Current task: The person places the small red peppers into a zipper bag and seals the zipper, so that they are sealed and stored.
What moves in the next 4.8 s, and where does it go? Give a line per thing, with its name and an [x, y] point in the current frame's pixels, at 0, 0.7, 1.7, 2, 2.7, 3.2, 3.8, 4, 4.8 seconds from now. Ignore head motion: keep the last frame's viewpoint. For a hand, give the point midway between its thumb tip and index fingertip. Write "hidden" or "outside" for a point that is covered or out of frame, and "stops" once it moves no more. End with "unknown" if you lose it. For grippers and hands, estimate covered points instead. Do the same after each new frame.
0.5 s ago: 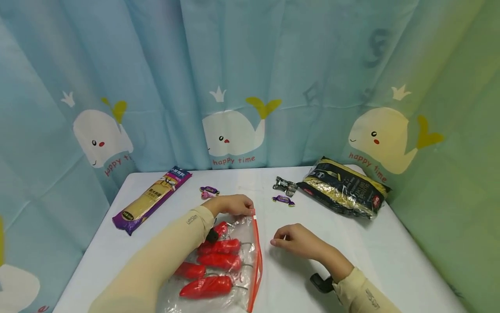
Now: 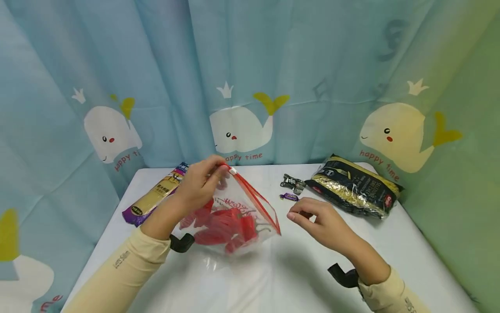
clear zipper bag of red peppers: [230, 216] [230, 219] [239, 222] [239, 233] [228, 221] [242, 221] [251, 226] [258, 228] [243, 208]
left hand: [239, 170] [190, 167] [222, 182] [232, 188] [194, 168] [193, 163] [215, 167] [234, 173] unknown
right hand: [298, 217] [302, 216] [292, 200] [237, 191] [280, 207] [324, 223] [334, 230] [310, 216] [267, 186]

